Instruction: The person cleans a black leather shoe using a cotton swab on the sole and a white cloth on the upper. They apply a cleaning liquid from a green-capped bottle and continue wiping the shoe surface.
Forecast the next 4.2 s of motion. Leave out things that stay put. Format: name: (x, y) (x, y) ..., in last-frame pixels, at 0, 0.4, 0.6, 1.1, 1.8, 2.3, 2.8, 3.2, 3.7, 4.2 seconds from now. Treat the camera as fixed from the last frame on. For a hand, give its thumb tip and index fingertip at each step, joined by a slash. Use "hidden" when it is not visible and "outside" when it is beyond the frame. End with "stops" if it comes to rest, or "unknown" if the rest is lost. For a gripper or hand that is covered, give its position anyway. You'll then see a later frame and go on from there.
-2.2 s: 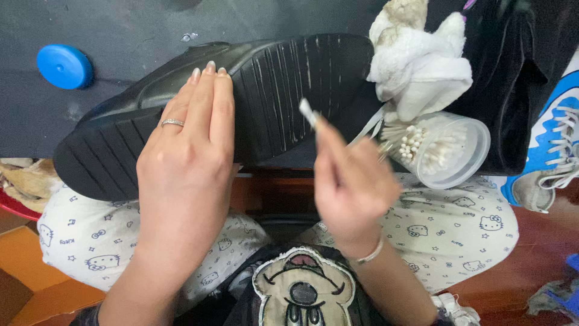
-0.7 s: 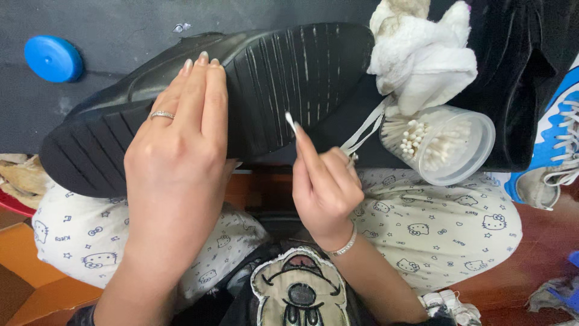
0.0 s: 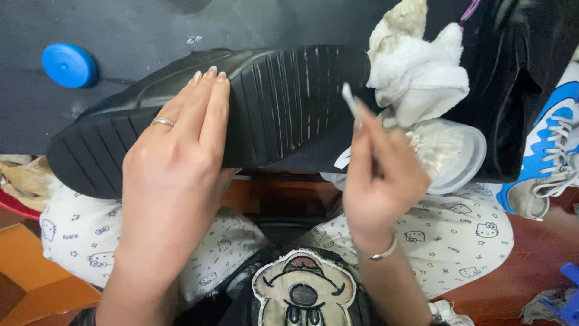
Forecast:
black leather shoe: (217, 116) (220, 117) (218, 117) (215, 118) (225, 111) (229, 112) (231, 113) (229, 110) (229, 108) (229, 114)
cotton swab: (353, 104) (316, 154) (312, 144) (316, 21) (323, 145) (323, 142) (321, 47) (352, 99) (331, 133) (353, 25)
left hand: (214, 160)/(218, 75) (212, 143)/(218, 73) (216, 149)/(217, 75) (211, 152)/(212, 74) (224, 167)/(221, 71) (221, 165)/(224, 74) (219, 164)/(224, 72) (222, 164)/(222, 71) (220, 165)/(222, 69) (224, 170)/(224, 75)
right hand: (360, 124)/(362, 104) (325, 167)/(324, 152) (318, 156)/(319, 141) (331, 48)/(326, 29) (331, 158)/(332, 143) (333, 154)/(333, 142) (330, 69)/(325, 48) (360, 117)/(364, 99) (337, 145)/(341, 131) (358, 46)/(357, 29)

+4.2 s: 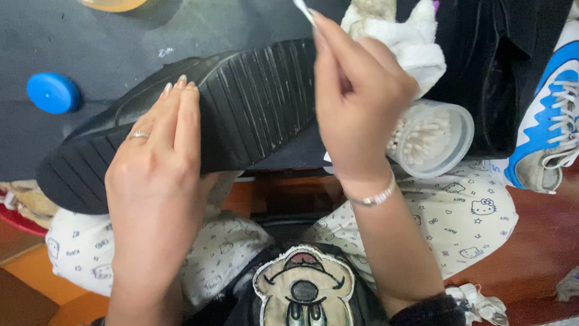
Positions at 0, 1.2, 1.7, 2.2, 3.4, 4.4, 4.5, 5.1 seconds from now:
cotton swab: (309, 16) (305, 153) (303, 134) hidden (284, 31) (312, 124) (308, 110) (329, 83)
right hand: (320, 37)/(314, 20) (316, 163)/(312, 149) (313, 148)/(311, 133) outside/(297, 18) (299, 51)/(291, 28) (321, 134)/(322, 117) (318, 121)/(317, 104) (342, 94)/(342, 78)

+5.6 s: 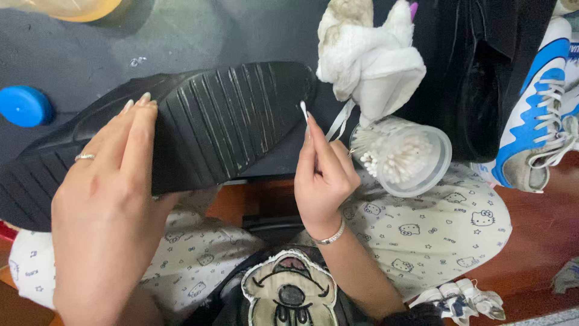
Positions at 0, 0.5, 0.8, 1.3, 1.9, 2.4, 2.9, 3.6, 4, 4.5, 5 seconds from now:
black leather shoe: (158, 140) (156, 144) (154, 144) (152, 145) (120, 164) (122, 168) (128, 160) (143, 159) (155, 158) (148, 168) (134, 201)
cotton swab: (307, 117) (308, 99) (315, 118) outside stops
white cloth: (369, 62) (369, 62) (369, 62) (369, 62) (425, 25) (175, 97) (280, 176) (221, 185) (260, 133) (257, 206) (191, 111)
left hand: (169, 191)/(145, 104) (169, 196)/(143, 107) (168, 196)/(142, 104) (174, 194)/(157, 93) (115, 236)/outside (111, 215)/outside (97, 220)/outside (105, 220)/outside (113, 210)/outside (119, 212)/outside (149, 220)/outside
right hand: (313, 130)/(315, 113) (313, 119)/(315, 99) (319, 132)/(322, 113) (349, 51)/outside (472, 57)/outside (212, 142)/(165, 120) (313, 181)/(312, 159) (246, 224)/(219, 228) (291, 150)/(290, 117) (255, 233)/(225, 233) (192, 162)/(143, 135)

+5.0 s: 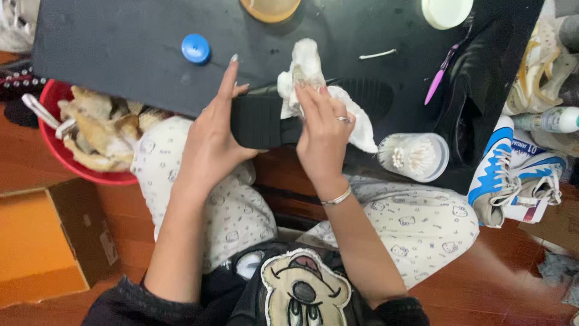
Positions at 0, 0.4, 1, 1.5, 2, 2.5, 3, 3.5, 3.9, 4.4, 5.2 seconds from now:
black leather shoe: (285, 122) (303, 118) (289, 106) (303, 98) (318, 89) (323, 89) (322, 89) (327, 90) (345, 101) (351, 84) (374, 81)
white cloth: (317, 91) (302, 186) (382, 144) (384, 76) (378, 98) (386, 97) (392, 85) (386, 121) (381, 123) (361, 113) (352, 112)
clear tub of cotton swabs: (413, 156) (413, 156) (441, 71) (470, 29) stops
left hand: (266, 149)/(231, 59) (255, 145)/(235, 63) (218, 132)/(222, 66) (226, 134)/(232, 61) (320, 141)/(352, 71) (320, 140)/(353, 70) (317, 139)/(359, 69) (331, 139)/(388, 77) (256, 168)/(273, 41) (293, 149)/(323, 58) (304, 148)/(309, 83)
right hand: (304, 122)/(299, 89) (327, 184)/(312, 173) (417, 103)/(418, 104) (369, 109)/(382, 85) (370, 132)/(368, 106) (377, 126)/(376, 103) (380, 119)/(378, 90) (415, 119)/(426, 103) (370, 124)/(391, 106) (350, 122)/(363, 107) (353, 122)/(363, 104)

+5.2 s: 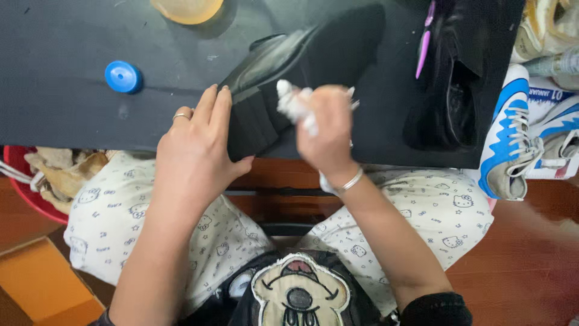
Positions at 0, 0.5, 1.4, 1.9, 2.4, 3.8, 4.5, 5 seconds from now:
black leather shoe: (294, 72) (302, 68) (293, 91) (297, 83) (296, 82) (294, 103) (284, 111) (278, 140)
white cloth: (299, 104) (368, 115) (374, 90) (368, 91) (368, 91) (404, 96) (343, 37) (323, 77)
pink toothbrush: (426, 34) (426, 34) (426, 34) (427, 12) (415, 19) (407, 21) stops
left hand: (244, 163)/(223, 88) (263, 150)/(236, 80) (224, 150)/(285, 160) (250, 209)/(246, 214) (252, 102)/(261, 63) (246, 130)/(277, 81) (254, 152)/(251, 110) (242, 146)/(240, 106)
right hand: (302, 116)/(306, 94) (369, 111)/(370, 100) (365, 96)/(389, 62) (396, 55)/(425, 14) (387, 48)/(413, 6) (449, 81)/(433, 63) (320, 67)/(342, 24) (325, 77)/(344, 54)

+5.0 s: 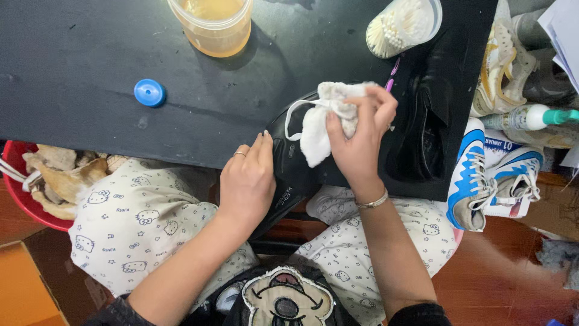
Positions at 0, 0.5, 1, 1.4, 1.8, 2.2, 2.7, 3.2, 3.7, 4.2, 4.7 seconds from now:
black leather shoe: (289, 163) (291, 147) (291, 141) (291, 142) (289, 123) (295, 127) (297, 128) (304, 130) (275, 109) (304, 145) (282, 135)
white cloth: (330, 116) (333, 111) (329, 116) (331, 121) (317, 178) (331, 127) (269, 244) (336, 106) (310, 154) (395, 121) (356, 126)
left hand: (259, 166)/(263, 133) (279, 153)/(279, 138) (272, 160)/(279, 133) (265, 146)/(272, 122) (243, 128)/(248, 112) (266, 119)/(264, 117) (254, 124)/(258, 113) (294, 171)/(267, 147) (293, 199)/(282, 200) (260, 193)/(264, 189) (247, 165)/(245, 172)
right hand: (332, 116)/(348, 101) (319, 133)/(327, 105) (320, 143)/(330, 116) (319, 139)/(329, 115) (317, 215)/(315, 187) (325, 147)/(334, 127) (286, 256)/(276, 229) (331, 118)/(348, 98) (305, 165)/(304, 153) (415, 128)/(423, 109) (340, 141)/(371, 101)

